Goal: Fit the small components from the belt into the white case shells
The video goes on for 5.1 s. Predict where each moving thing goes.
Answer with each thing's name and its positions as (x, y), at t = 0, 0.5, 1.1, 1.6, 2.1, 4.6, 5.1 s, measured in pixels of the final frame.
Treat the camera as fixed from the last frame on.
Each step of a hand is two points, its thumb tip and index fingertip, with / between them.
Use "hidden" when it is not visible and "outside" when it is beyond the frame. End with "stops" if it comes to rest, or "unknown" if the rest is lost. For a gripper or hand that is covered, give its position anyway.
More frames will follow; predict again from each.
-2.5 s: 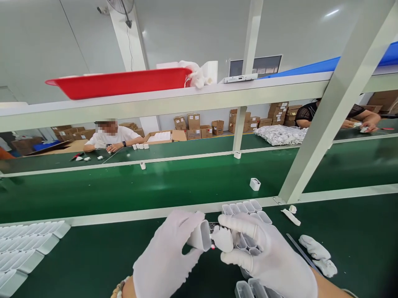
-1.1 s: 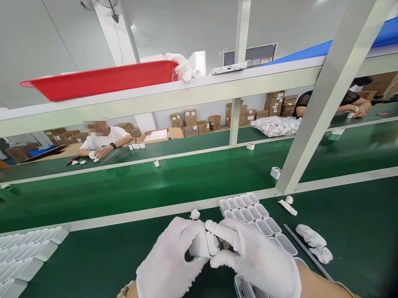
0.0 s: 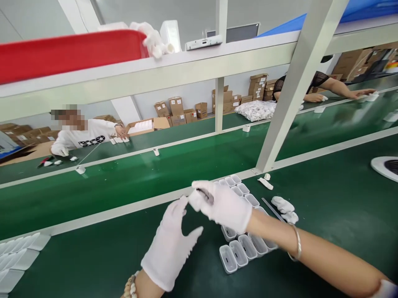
white case shell: (198, 199) (209, 183) (222, 165) stops
white case shell: (228, 259) (230, 261) (174, 221) (180, 225) (181, 225) (209, 169) (209, 169)
small white circuit component: (183, 202) (183, 202) (191, 196) (198, 220) (199, 221) hidden hidden
left hand: (198, 234)/(194, 206) (232, 281)/(228, 244) (171, 229)/(177, 210) (174, 231)/(183, 212) (177, 232)/(184, 212) (181, 200)/(184, 197) (183, 200)/(186, 198)
right hand: (196, 195)/(191, 188) (191, 187)/(190, 180) (194, 208)/(186, 191) (202, 230)/(185, 215) (199, 228)/(194, 229) unknown

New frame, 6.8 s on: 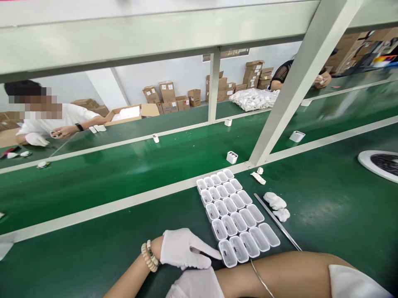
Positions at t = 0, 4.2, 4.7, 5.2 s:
white case shell: (228, 253) (186, 218) (191, 216) hidden
small white circuit component: hidden (45, 221) (45, 221) (67, 217)
left hand: (210, 271)/(215, 263) (189, 235)/(186, 205) (196, 233)/(192, 206) unknown

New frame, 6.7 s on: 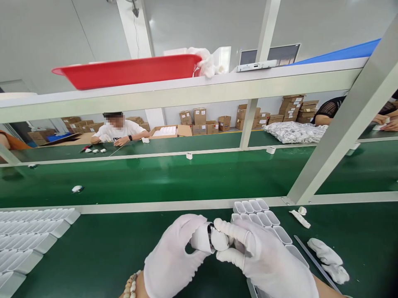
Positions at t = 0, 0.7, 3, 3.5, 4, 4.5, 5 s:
white case shell: (201, 238) (197, 238) (228, 192) stops
white case shell: hidden hidden (205, 223) (203, 229) (203, 231) (204, 233) (204, 235)
small white circuit component: (77, 189) (77, 189) (77, 189) (77, 189) (77, 189) (77, 189) (50, 218)
left hand: (202, 245)/(206, 226) (206, 245)/(203, 225) (210, 234)/(207, 233) (208, 244)/(205, 217) unknown
right hand: (219, 250)/(219, 251) (208, 273)/(211, 253) unknown

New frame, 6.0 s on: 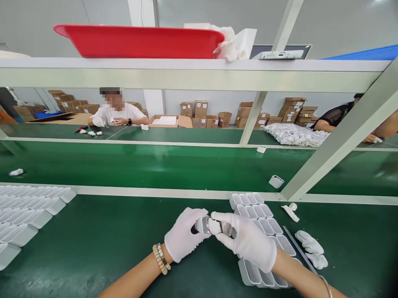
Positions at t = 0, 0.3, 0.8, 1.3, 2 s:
right hand: (218, 236)/(209, 226) (217, 236)/(212, 233) (216, 237)/(212, 235) (211, 236)/(205, 231) (210, 245)/(207, 231)

